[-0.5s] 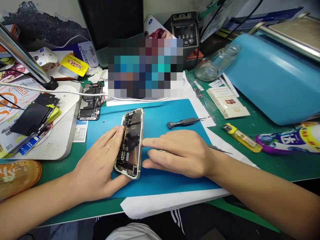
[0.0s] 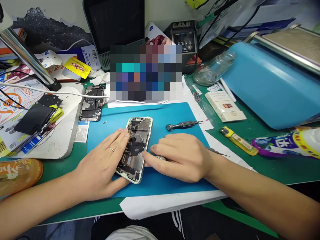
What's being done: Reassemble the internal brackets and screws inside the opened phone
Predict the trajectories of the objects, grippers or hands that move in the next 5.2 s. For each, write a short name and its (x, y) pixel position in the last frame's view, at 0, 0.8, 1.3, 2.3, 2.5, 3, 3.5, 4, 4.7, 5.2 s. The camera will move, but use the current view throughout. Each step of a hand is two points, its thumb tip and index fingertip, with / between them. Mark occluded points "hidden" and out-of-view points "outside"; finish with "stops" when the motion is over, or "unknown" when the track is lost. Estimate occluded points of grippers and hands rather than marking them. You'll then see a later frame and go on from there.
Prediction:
opened white phone chassis: (134, 149) (137, 158) (136, 154) (137, 147) (139, 149) (143, 152) (142, 152) (140, 153) (136, 150) (136, 147)
gray precision screwdriver with silver cap: (159, 158) (169, 166) hidden hidden hidden (180, 148) (172, 150) hidden hidden hidden
left hand: (130, 172)/(133, 136) (123, 165)/(114, 167) (128, 166)/(115, 170) (124, 159)/(117, 162) (125, 163)/(117, 167) (122, 159)/(117, 169) (127, 175)/(114, 171) (125, 187)/(114, 171) (124, 177)/(122, 151) (126, 168)/(126, 153)
right hand: (148, 157)/(144, 157) (153, 166)/(151, 166) (150, 161)/(146, 154) (154, 143)/(153, 143) (156, 145)/(153, 143) (158, 145)/(155, 144) (156, 145)/(153, 144) (154, 145)/(151, 144) (151, 148)/(148, 148) (148, 153)/(147, 146)

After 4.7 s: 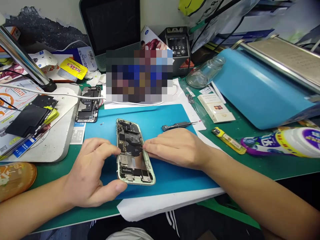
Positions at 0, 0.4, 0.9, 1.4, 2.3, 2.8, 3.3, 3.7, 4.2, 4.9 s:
gray precision screwdriver with silver cap: hidden hidden (173, 195) (209, 175) (186, 134) (185, 137) (169, 135) (174, 149) (165, 161) hidden
left hand: (122, 179)/(119, 153) (124, 170)/(123, 154) (120, 167)/(120, 163) (120, 166)/(121, 167) (118, 161)/(117, 169) (123, 181)/(133, 180) (131, 190)/(141, 169) (133, 186)/(140, 169) (131, 179)/(139, 169) (131, 181)/(140, 169)
right hand: (148, 150)/(145, 150) (145, 154)/(144, 147) (146, 191)/(151, 181) (158, 154)/(148, 158) (161, 136)/(154, 133) (162, 138)/(156, 130) (156, 137)/(150, 128) (160, 150)/(163, 150) (156, 164)/(157, 161) (155, 170)/(155, 170)

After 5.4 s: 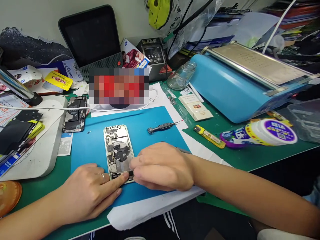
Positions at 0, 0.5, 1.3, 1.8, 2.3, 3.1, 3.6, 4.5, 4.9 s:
gray precision screwdriver with silver cap: hidden hidden hidden hidden hidden hidden (142, 165) (141, 155) (136, 155)
right hand: (138, 180)/(133, 177) (139, 179)/(133, 180) (138, 179)/(131, 179) (142, 180)/(131, 177) (140, 180)/(131, 179) (143, 177)/(130, 177) (138, 168)/(128, 166) (137, 165)/(128, 144) (134, 164)/(127, 143)

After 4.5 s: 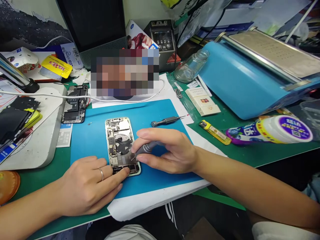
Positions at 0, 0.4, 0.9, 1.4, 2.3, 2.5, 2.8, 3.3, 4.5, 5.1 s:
gray precision screwdriver with silver cap: (146, 148) (141, 147) (144, 160) (148, 156) (136, 170) (136, 170) (135, 169) hidden hidden hidden
left hand: (117, 182)/(129, 171) (117, 180)/(129, 171) (118, 183)/(131, 172) (117, 185)/(130, 172) (120, 175)/(114, 174) (120, 174)/(111, 176) (122, 174)/(111, 176) (121, 175)/(110, 179) (120, 175)/(125, 172) (121, 177)/(125, 171)
right hand: (141, 158)/(133, 136) (138, 157)/(132, 135) (142, 170)/(133, 157) (143, 165)/(140, 152) (137, 176)/(130, 170) (136, 175)/(127, 170) (135, 175)/(127, 169) (136, 174)/(126, 173) (138, 175)/(126, 178) (138, 182)/(125, 181)

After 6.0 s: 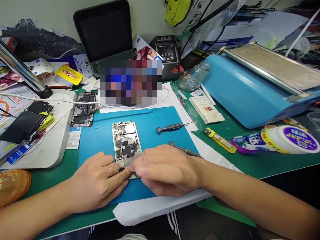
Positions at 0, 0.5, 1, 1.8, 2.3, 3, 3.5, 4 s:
gray precision screwdriver with silver cap: (152, 171) (146, 164) (145, 167) (147, 163) (152, 162) (153, 162) (156, 163) (160, 157)
left hand: (126, 179)/(132, 172) (127, 178)/(133, 170) (126, 178)/(133, 169) (126, 179)/(132, 170) (126, 179)/(133, 170) (130, 197)/(145, 179) (132, 196)/(145, 172) (131, 193)/(143, 171)
right hand: (143, 175)/(134, 176) (144, 168)/(135, 164) (142, 170)/(132, 165) (148, 167)/(141, 156) (150, 165)/(143, 156) (150, 165)/(144, 163) (152, 167)/(149, 160) (156, 160)/(153, 150)

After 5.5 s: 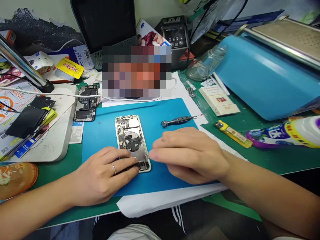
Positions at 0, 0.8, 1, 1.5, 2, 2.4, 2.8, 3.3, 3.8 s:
left hand: (127, 175)/(139, 169) (130, 177)/(139, 171) (130, 175)/(139, 171) (130, 175)/(140, 170) (130, 175)/(137, 172) (129, 176)/(137, 173) (128, 176)/(136, 173) (133, 177)/(135, 164) (134, 171)/(137, 167)
right hand: (162, 160)/(148, 162) (143, 171)/(140, 166) (143, 171)/(140, 166) (143, 173)/(140, 167) (143, 172)/(141, 168) (142, 175)/(142, 167) (142, 169)/(138, 164) (142, 170)/(142, 166) (142, 172)/(141, 167)

